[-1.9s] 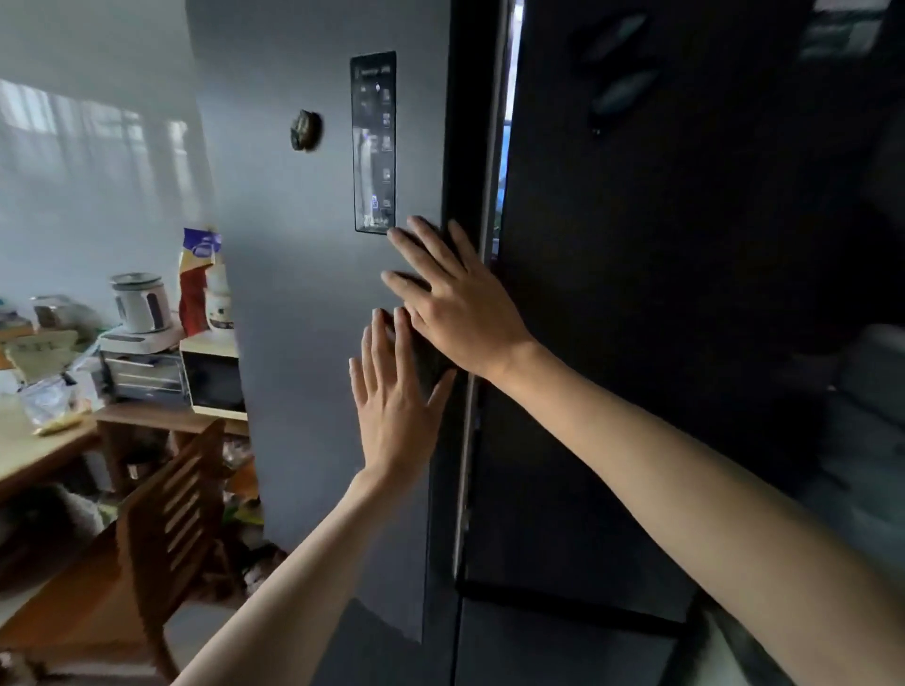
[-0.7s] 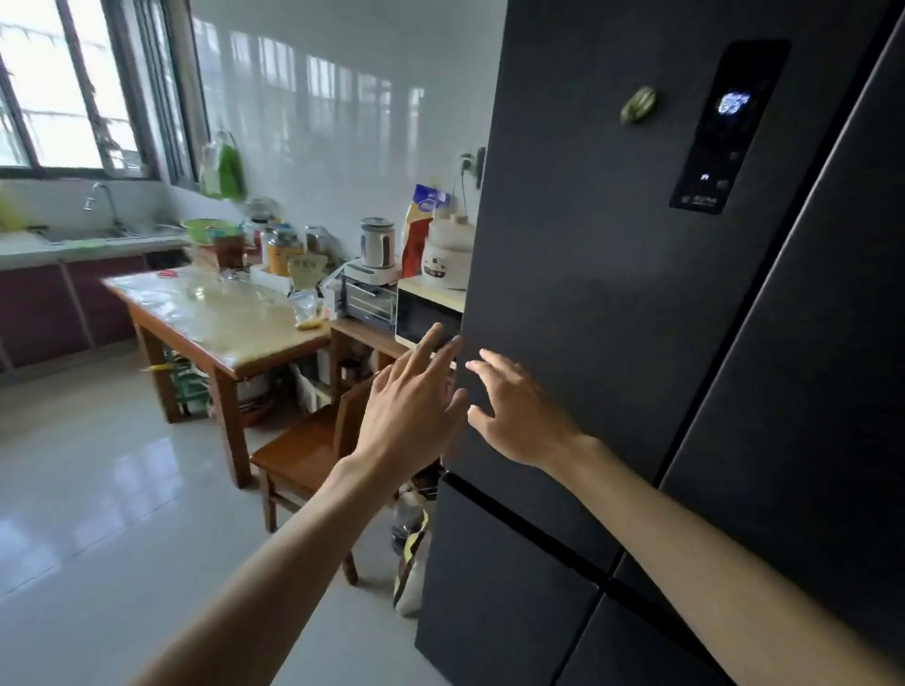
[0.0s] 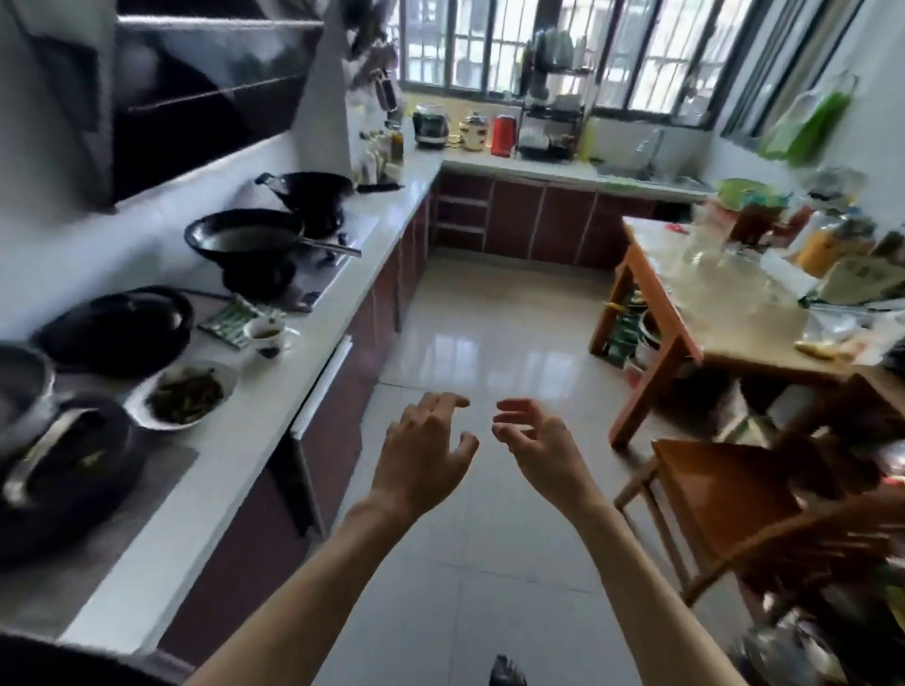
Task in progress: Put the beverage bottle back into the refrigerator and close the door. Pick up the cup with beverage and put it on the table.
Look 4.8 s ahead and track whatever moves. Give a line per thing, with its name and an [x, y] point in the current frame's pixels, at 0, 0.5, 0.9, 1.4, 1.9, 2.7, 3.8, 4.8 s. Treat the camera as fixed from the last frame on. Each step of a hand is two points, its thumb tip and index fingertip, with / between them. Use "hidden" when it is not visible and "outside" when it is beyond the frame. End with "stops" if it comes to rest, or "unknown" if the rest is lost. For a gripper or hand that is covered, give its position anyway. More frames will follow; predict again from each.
white cup of tea: [266, 337] [266, 337] [266, 337] [249, 318] [248, 333] [378, 223] [654, 231] [731, 267]
left hand: [471, 433]/[465, 403] [330, 375]/[317, 365] [281, 364]/[259, 359] [268, 324]/[229, 323] [265, 338]/[233, 328] [382, 239]/[367, 222] [651, 241]/[653, 229] [729, 274]/[723, 271]
right hand: [494, 426]/[497, 409] [360, 358]/[356, 355] [302, 350]/[304, 340] [278, 321]/[277, 298] [261, 345]/[249, 325] [370, 236]/[377, 221] [639, 244]/[660, 232] [718, 283]/[738, 278]

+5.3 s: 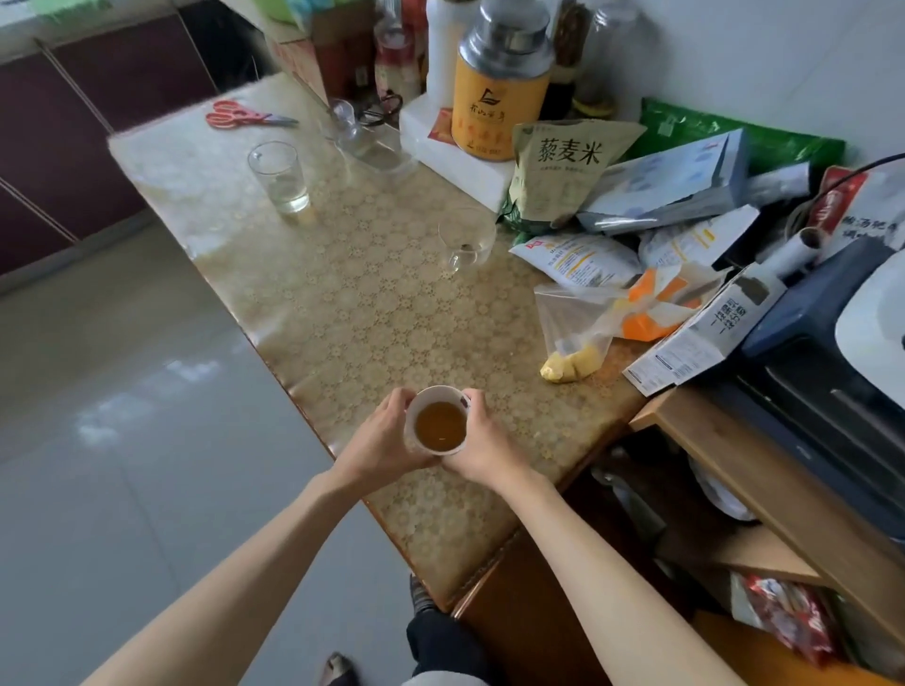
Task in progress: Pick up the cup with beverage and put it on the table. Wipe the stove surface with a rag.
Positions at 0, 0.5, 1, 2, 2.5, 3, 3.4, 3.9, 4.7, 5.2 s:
left hand: [450, 460]/[424, 406] [348, 466]/[311, 393] outside unknown
right hand: [431, 457]/[462, 395] [355, 460]/[369, 392] outside unknown

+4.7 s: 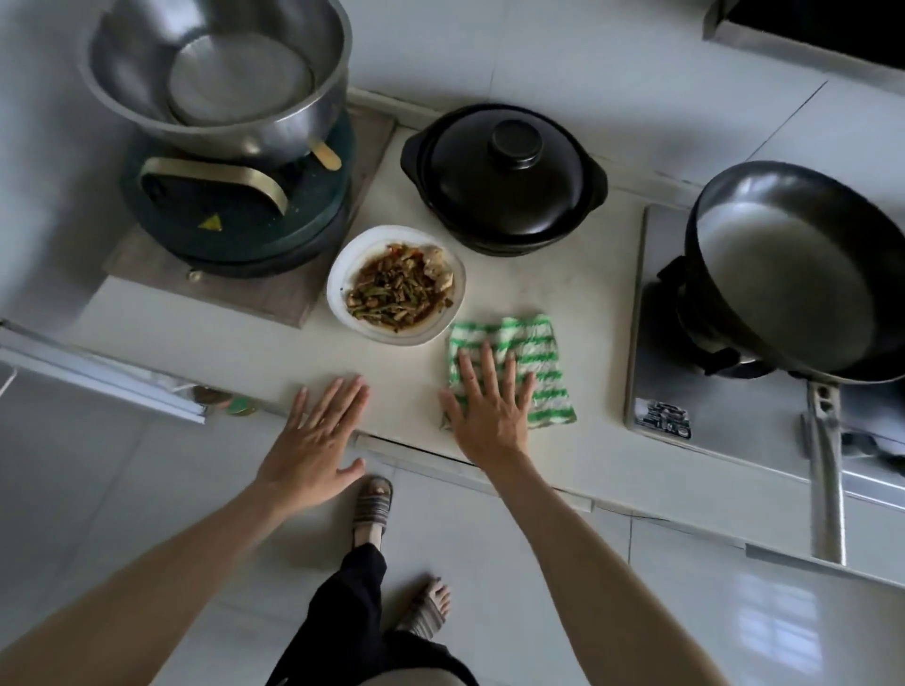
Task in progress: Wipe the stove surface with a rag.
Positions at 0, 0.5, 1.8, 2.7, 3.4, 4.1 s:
green and white striped rag: [509, 372] [505, 384] [550, 421] [578, 456] [533, 304] [541, 441]
left hand: [365, 468]/[361, 390] [368, 471]/[366, 390] [358, 474]/[368, 393] [347, 488]/[361, 393] [348, 474]/[365, 391] [342, 497]/[362, 401]
right hand: [445, 391]/[464, 353] [450, 391]/[461, 353] [508, 417]/[529, 381] [525, 465]/[549, 429] [466, 296]/[487, 267] [477, 424]/[514, 398]

